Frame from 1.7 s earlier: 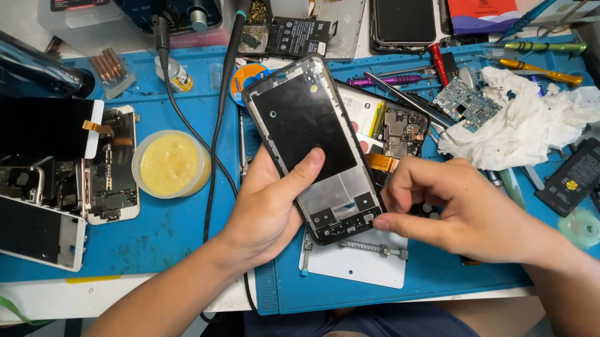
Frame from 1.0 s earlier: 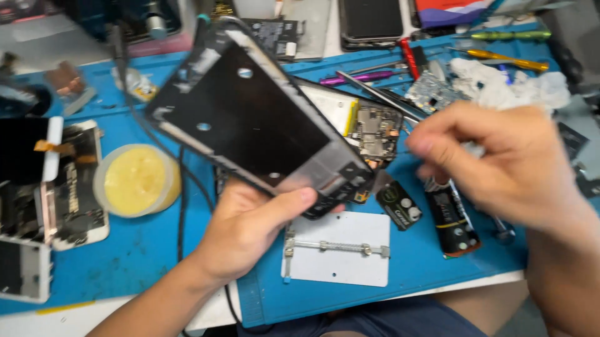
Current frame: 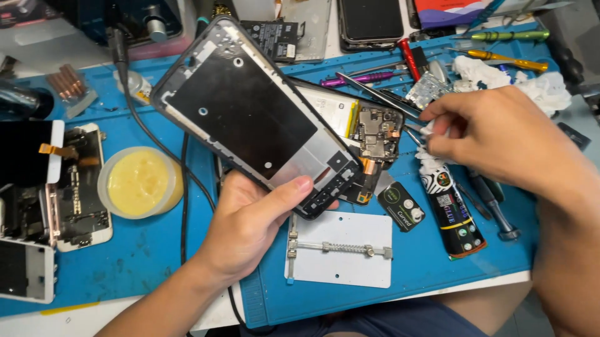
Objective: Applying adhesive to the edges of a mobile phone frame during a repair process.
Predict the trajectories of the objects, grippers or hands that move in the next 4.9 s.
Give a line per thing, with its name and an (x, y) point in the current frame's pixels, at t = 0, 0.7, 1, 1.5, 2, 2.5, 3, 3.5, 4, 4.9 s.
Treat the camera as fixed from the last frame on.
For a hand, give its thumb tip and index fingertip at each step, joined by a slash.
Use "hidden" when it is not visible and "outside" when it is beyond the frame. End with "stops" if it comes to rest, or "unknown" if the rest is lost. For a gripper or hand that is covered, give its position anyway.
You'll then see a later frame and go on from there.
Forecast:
black phone frame: (258, 117) (256, 114) (267, 118) (276, 122) (282, 122) (292, 124) (297, 127) (290, 125) (301, 129) (301, 132)
white-handled craft knife: hidden hidden (523, 105) (453, 173) (450, 187) (447, 188) (439, 204) (442, 197) (433, 207) (423, 208)
crumpled white tissue: (506, 98) (440, 136) (430, 124) stops
left hand: (309, 184)/(328, 163) (311, 188)/(322, 158) (310, 190)/(326, 163) (314, 199)/(344, 171) (315, 200)/(336, 177) (317, 200)/(339, 177) (320, 204)/(339, 180) (319, 200)/(345, 175) (323, 204)/(343, 180) (325, 204)/(345, 176)
right hand: (440, 140)/(428, 127) (457, 108)/(448, 79) (522, 104)/(481, 91) (406, 208)/(396, 193) (390, 214)/(398, 210) (380, 218)/(389, 216) (369, 230)/(374, 227) (372, 221)/(382, 223) (360, 232)/(367, 234) (357, 232)/(358, 234)

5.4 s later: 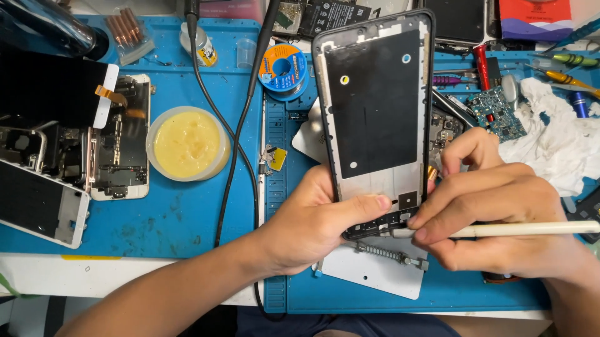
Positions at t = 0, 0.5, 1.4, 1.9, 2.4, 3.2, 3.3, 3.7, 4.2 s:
black phone frame: (375, 124) (381, 126) (382, 126) (381, 126) (386, 129) (347, 106) (356, 113) (389, 136) (413, 166)
white-handled craft knife: (495, 229) (473, 233) (471, 225) (475, 226) (485, 224) (498, 203) (499, 208) (508, 215) (509, 190)
left hand: (391, 201)/(411, 181) (390, 202)/(410, 177) (389, 202)/(409, 178) (389, 203)/(408, 177) (392, 208)/(411, 181) (370, 175)/(399, 136) (373, 178)/(408, 148) (320, 139)/(425, 173) (365, 153)/(428, 171)
right hand: (412, 242)/(412, 242) (410, 247)/(400, 244) (411, 237)/(403, 240) (413, 238)/(405, 239) (423, 244)/(415, 239) (466, 221)/(450, 207) (447, 227)/(448, 210) (435, 241)/(437, 226) (530, 240)/(502, 217)

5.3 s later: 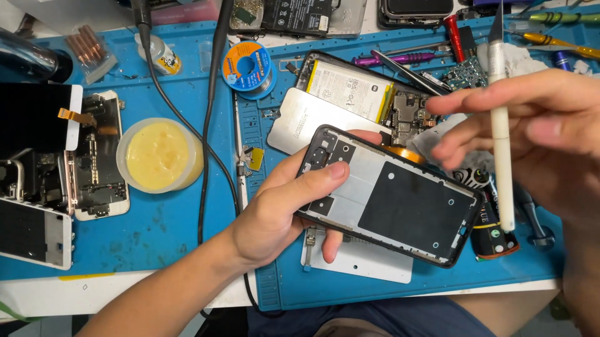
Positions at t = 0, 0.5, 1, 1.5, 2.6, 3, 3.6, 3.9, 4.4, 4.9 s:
black phone frame: (386, 197) (397, 195) (417, 174) (404, 169) (409, 176) (408, 181) (405, 179) (406, 178) (415, 173) (417, 173)
white-handled craft knife: (500, 122) (457, 158) (451, 167) (453, 182) (422, 198) (423, 201) (422, 197) stops
left hand: (345, 168)/(379, 142) (305, 142)/(390, 144) (331, 162)/(384, 134) (330, 163)/(372, 144) (340, 183)/(394, 139) (344, 174)/(393, 142) (345, 173)/(388, 139) (349, 173)/(391, 137) (348, 161)/(396, 139) (347, 161)/(400, 144)
right hand: (512, 134)/(471, 96) (461, 167)/(440, 132) (421, 178)/(397, 166) (403, 191)/(390, 175) (389, 211)/(378, 201) (385, 217)/(377, 204) (388, 213)/(377, 198) (389, 208)/(376, 199) (398, 205)/(383, 197) (398, 208)/(382, 201)

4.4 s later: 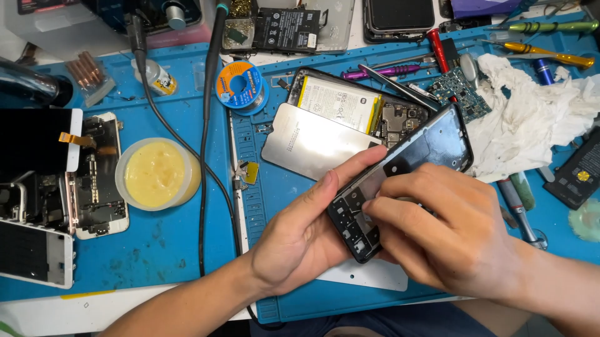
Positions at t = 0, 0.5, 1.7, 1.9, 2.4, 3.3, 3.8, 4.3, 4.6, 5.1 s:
black phone frame: (401, 182) (403, 182) (425, 206) (426, 210) (427, 208) (429, 203) (429, 201) (430, 201) (431, 205) (431, 199)
white-handled craft knife: (412, 201) (409, 204) (437, 198) (436, 202) (433, 206) (433, 208) (434, 211) (434, 212) (439, 211) (443, 215)
left hand: (336, 173)/(382, 149) (334, 173)/(386, 154) (337, 178)/(409, 165) (343, 178)/(413, 167) (345, 179)/(411, 167) (355, 188)/(410, 168) (350, 184)/(409, 169) stops
right hand: (384, 215)/(371, 207) (385, 218)/(370, 210) (383, 206)/(383, 196) (378, 211)/(376, 197) (380, 212)/(372, 203) (375, 216)/(355, 206) (371, 217)/(353, 207) (374, 221)/(352, 211) (377, 230)/(353, 213) (371, 235)/(350, 223)

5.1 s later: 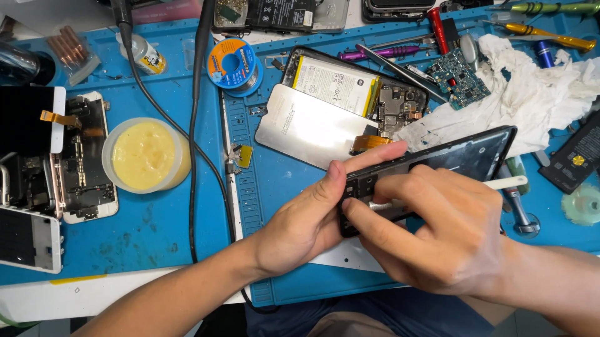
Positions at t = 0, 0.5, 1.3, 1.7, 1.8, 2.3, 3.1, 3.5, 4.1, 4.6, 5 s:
white-handled craft knife: (438, 195) (438, 195) (440, 195) (444, 194) (445, 194) (446, 200) (447, 199) (449, 202) (450, 204) (449, 204) (453, 202)
left hand: (341, 164)/(404, 151) (336, 158)/(400, 146) (332, 159)/(400, 144) (340, 166)/(403, 152) (342, 167)/(404, 153) (344, 169)/(405, 150) (345, 173)/(407, 160) (350, 180)/(405, 162) (348, 179)/(406, 168) (341, 170)/(401, 156) (349, 174)/(409, 163)
right hand: (365, 216)/(344, 205) (364, 215)/(345, 206) (370, 216)/(345, 206) (379, 213)/(349, 201) (381, 213)/(349, 199) (374, 216)/(349, 205) (380, 217)/(351, 205) (381, 219)/(354, 205) (377, 221)/(354, 206) (374, 217)/(350, 207) (384, 213)/(355, 201)

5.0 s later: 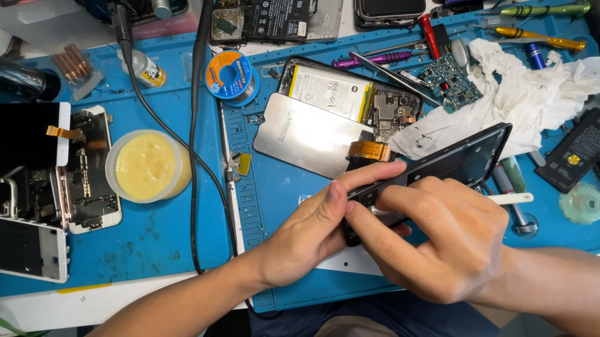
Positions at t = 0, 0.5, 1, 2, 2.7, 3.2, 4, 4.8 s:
black phone frame: (426, 182) (423, 177) (424, 185) (425, 189) (424, 189) (420, 184) (420, 185) (412, 177)
white-handled craft knife: (442, 205) (440, 210) (435, 206) (431, 206) (432, 205) (427, 201) (427, 199) (455, 182)
left hand: (342, 180)/(402, 167) (335, 177)/(397, 163) (339, 179)/(400, 166) (344, 180)/(398, 168) (343, 179)/(397, 169) (339, 175)/(392, 163) (340, 177)/(393, 165) (332, 177)/(384, 157)
right hand: (376, 217)/(348, 206) (367, 224)/(350, 211) (361, 217)/(366, 204) (358, 214)/(363, 205) (361, 218)/(364, 210) (356, 216)/(361, 206) (359, 221)/(357, 211) (387, 199)/(391, 186)

